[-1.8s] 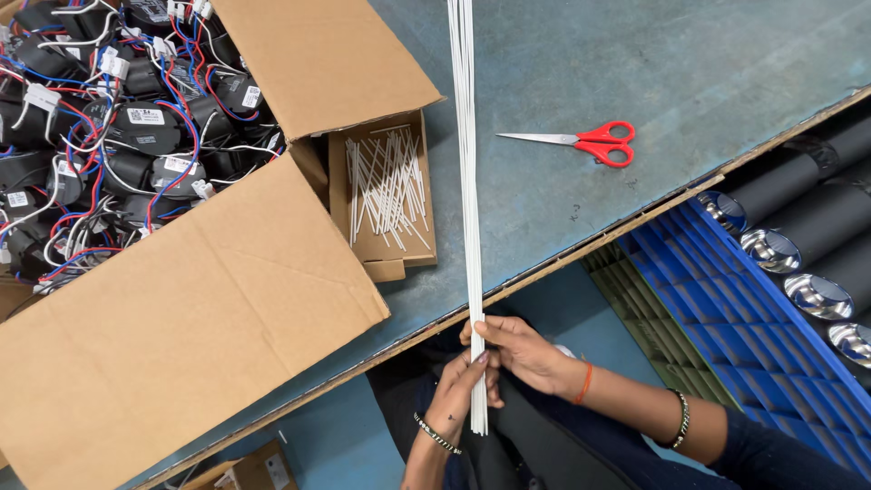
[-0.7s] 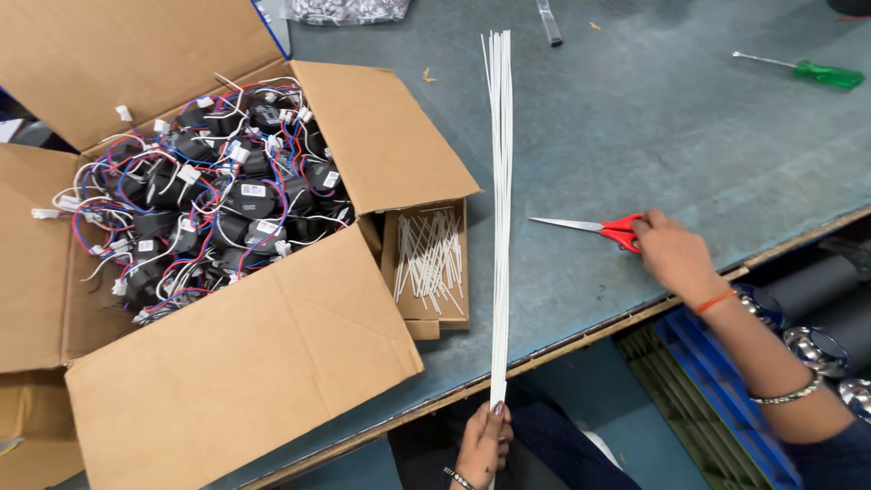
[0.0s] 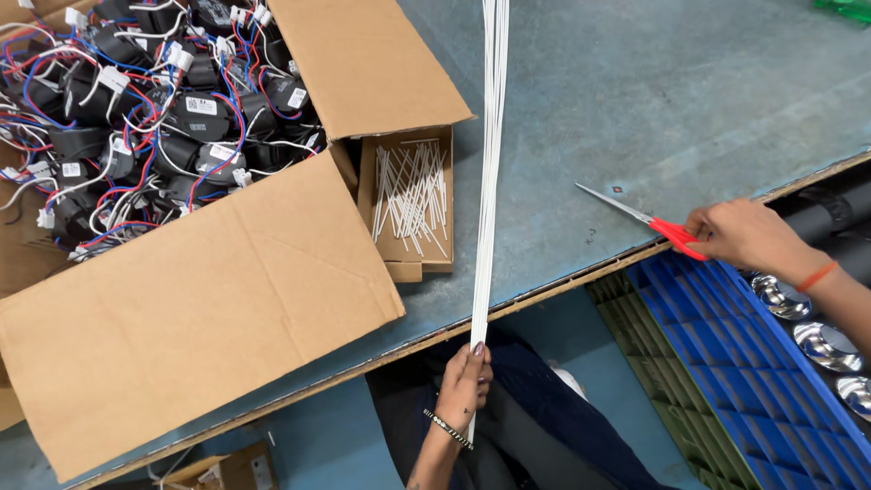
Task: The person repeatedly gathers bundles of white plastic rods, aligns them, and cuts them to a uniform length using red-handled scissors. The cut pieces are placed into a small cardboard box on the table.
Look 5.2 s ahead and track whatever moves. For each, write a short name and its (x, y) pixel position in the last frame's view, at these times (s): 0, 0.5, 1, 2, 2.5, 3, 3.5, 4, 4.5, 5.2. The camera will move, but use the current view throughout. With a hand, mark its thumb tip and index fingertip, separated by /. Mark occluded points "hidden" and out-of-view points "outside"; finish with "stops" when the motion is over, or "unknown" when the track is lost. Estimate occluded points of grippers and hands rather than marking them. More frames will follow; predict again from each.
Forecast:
red-handled scissors: (652, 222) (591, 344) (535, 344) (540, 344) (544, 344) (537, 343) (541, 346) (546, 345) (584, 368) (622, 170)
bundle of long white rods: (489, 191) (490, 197) (495, 195) (493, 198) (491, 197) (499, 194) (499, 196) (498, 194) (504, 147) (504, 147)
left hand: (480, 345)/(486, 363) (485, 348)/(492, 366) (494, 360)/(500, 380) (488, 361)/(490, 382) (484, 361)/(485, 381) (501, 360)/(499, 383) (496, 363)/(494, 385) (491, 363)/(487, 385) (481, 368)/(478, 389) (404, 163)/(393, 167)
right hand: (688, 245)/(694, 234) (626, 397)/(621, 371) (577, 377)/(576, 365) (577, 376)/(594, 356) (581, 375)/(602, 358) (572, 366)/(585, 358) (578, 373)/(600, 357) (584, 375)/(609, 352) (625, 384)/(634, 361) (664, 187)/(666, 181)

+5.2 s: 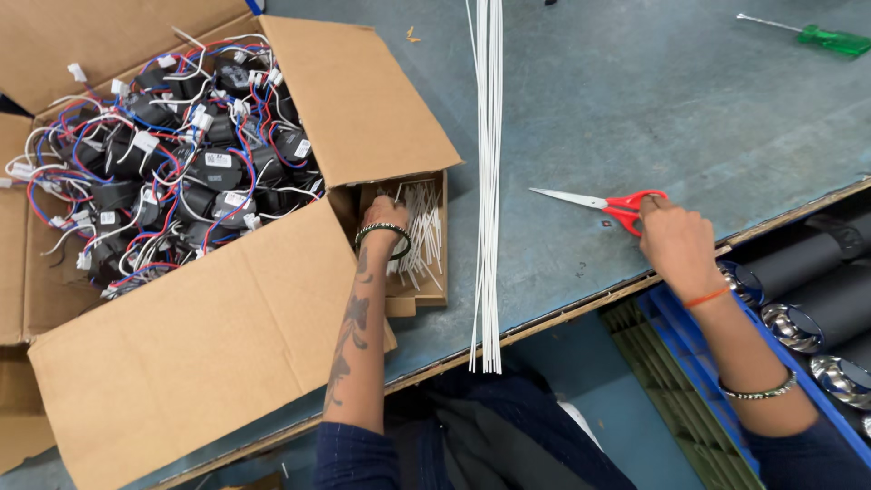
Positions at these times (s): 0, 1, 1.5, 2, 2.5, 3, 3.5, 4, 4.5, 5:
red-handled scissors: (606, 204) (582, 205) stops
bundle of long white rods: (489, 177) (478, 173) (481, 171) (477, 187) (476, 204) (482, 205) (491, 239) (485, 265) (483, 257) (494, 267)
single short white rod: hidden (534, 315) (526, 338) (510, 349) (509, 347) (511, 344) hidden hidden hidden hidden
left hand: (403, 201)/(394, 204) (499, 318)/(483, 293) (489, 321)/(471, 310) (480, 363)/(465, 361) (455, 351)/(479, 362) (497, 328)/(526, 340) (522, 383)/(542, 399) (529, 417)/(546, 420) (523, 398)/(543, 398) (537, 433)/(551, 430)
right hand: (650, 219)/(651, 213) (533, 331)/(526, 334) (528, 349)/(521, 355) (512, 359)/(504, 367) (514, 360)/(508, 361) (516, 365)/(517, 357) (517, 328)/(502, 344) (510, 378)/(495, 395) (507, 360)/(493, 368) (513, 412)/(502, 414)

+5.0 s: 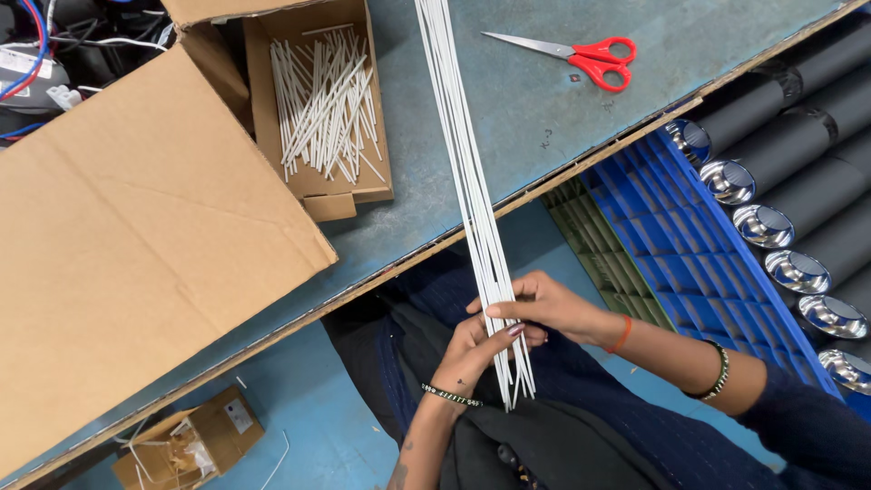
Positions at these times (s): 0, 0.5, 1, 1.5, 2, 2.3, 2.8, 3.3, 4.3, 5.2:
bundle of long white rods: (461, 147) (438, 119) (436, 109) (435, 106) (439, 107) (438, 107) (436, 107) (446, 109) (467, 150) (465, 156)
left hand: (515, 328)/(527, 323) (490, 277)/(506, 274) (496, 253)/(513, 254) (491, 259)/(509, 261) (495, 257)/(512, 263) (498, 260)/(514, 264) (498, 262)/(515, 264) (517, 278)/(527, 277) (524, 332)/(544, 334) (521, 314)/(535, 311)
right hand: (491, 311)/(476, 314) (506, 272)/(505, 255) (508, 344)/(522, 279) (509, 321)/(513, 278) (504, 338)/(508, 279) (500, 319)/(503, 279) (516, 289)/(518, 269) (497, 261)/(506, 216) (514, 325)/(509, 322) (508, 292)/(495, 301)

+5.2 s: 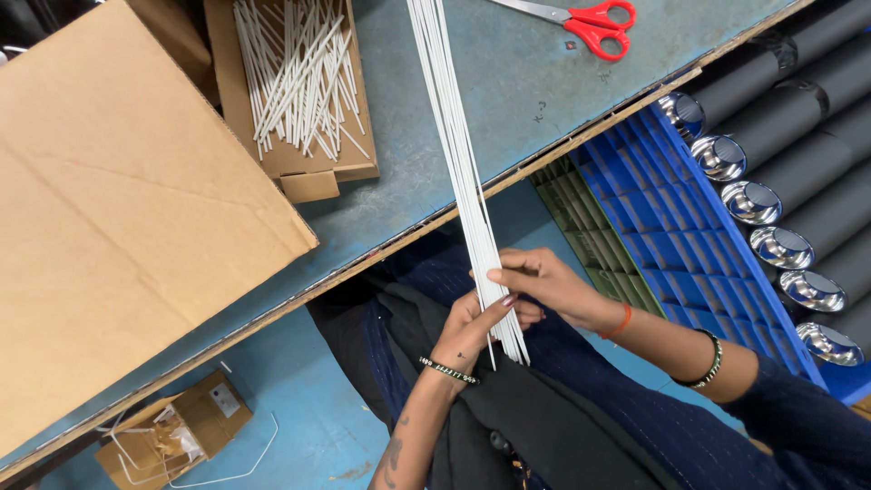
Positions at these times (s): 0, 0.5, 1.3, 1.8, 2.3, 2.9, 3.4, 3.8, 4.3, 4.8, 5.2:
bundle of long white rods: (452, 129) (450, 134) (457, 130) (453, 123) (431, 93) (428, 93) (431, 93) stops
single short white rod: hidden hidden hidden hidden hidden (499, 256) (502, 271) (499, 277) hidden hidden hidden
left hand: (510, 296)/(525, 293) (511, 297)/(526, 295) (516, 304)/(533, 309) (497, 283)/(511, 290) (483, 229)/(498, 231) stops
right hand: (496, 274)/(482, 284) (478, 266)/(472, 273) (482, 260)/(469, 274) (483, 260)/(462, 256) (513, 277)/(517, 255) (506, 269)/(506, 267) (504, 291)/(509, 292) (506, 303)/(505, 304) (515, 335)/(530, 291) (510, 311)/(522, 283) (509, 320)/(525, 280)

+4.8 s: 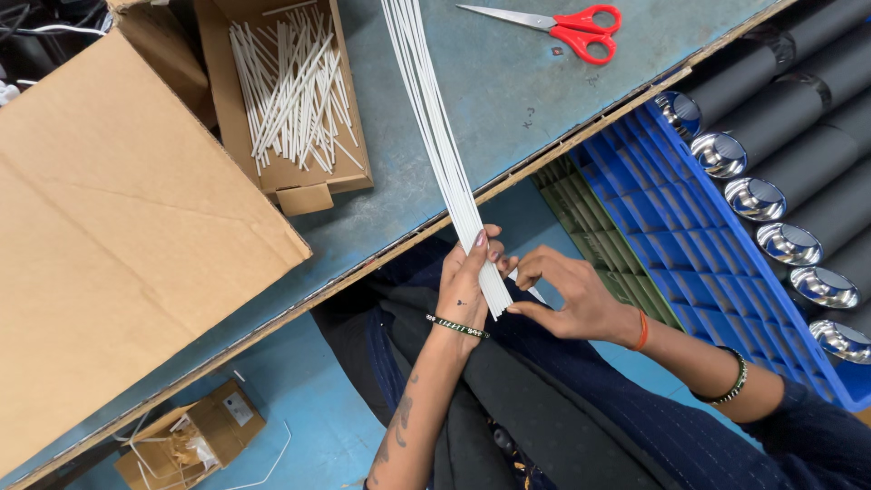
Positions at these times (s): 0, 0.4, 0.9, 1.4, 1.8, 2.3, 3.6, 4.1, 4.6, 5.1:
red-handled scissors: (554, 24) (554, 24) (554, 24) (554, 24) (554, 24) (581, 9) (541, 269) (504, 263) stops
bundle of long white rods: (427, 102) (427, 106) (429, 105) (432, 84) (424, 74) (419, 75) (411, 117) (422, 128) (422, 133) (418, 134)
left hand: (483, 232)/(499, 231) (484, 233)/(499, 234) (483, 235)/(498, 236) (481, 254)/(490, 262) (459, 256)/(472, 268) (443, 256)/(460, 271) (449, 293)/(464, 305) (460, 299)/(473, 312) (460, 299)/(471, 311) (451, 296)/(463, 309)
right hand: (511, 313)/(521, 284) (509, 322)/(524, 282) (496, 326)/(516, 286) (494, 242)/(481, 251) (487, 236)/(489, 231) (617, 51)/(628, 36) (578, 308)/(579, 295) (544, 297)/(560, 269) (547, 294)/(565, 256) (531, 282)/(563, 245)

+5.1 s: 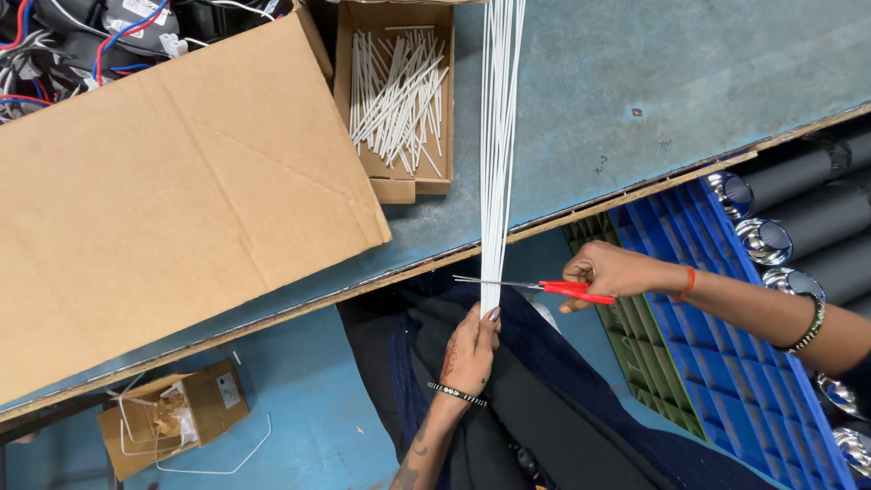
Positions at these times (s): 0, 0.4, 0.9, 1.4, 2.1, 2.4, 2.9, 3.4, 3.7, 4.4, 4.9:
red-handled scissors: (542, 286) (548, 286) (553, 284) (545, 284) (537, 281) (536, 281) (542, 282) (556, 285) (583, 271) (647, 94) (672, 90)
bundle of long white rods: (497, 157) (490, 155) (491, 152) (503, 147) (502, 147) (500, 150) (494, 150) (502, 101) stops
bunch of short white rod pieces: hidden hidden hidden hidden hidden hidden hidden (489, 309) (480, 308) (417, 125) hidden
left hand: (491, 311)/(498, 325) (489, 309)/(495, 325) (487, 307)/(493, 324) (509, 312)/(511, 331) (506, 310)/(510, 330) (503, 310)/(506, 332) (496, 311)/(501, 332) (493, 313)/(498, 333) (483, 314)/(488, 330) (428, 135)/(442, 148) (391, 87)/(384, 90)
right hand: (565, 314)/(603, 285) (570, 316)/(610, 285) (578, 316)/(617, 282) (570, 321)/(604, 292) (568, 320)/(592, 290) (567, 318)/(595, 284) (569, 317)/(606, 283) (584, 317)/(621, 279) (606, 296)/(633, 262) (680, 131)/(681, 119) (657, 149)/(665, 136)

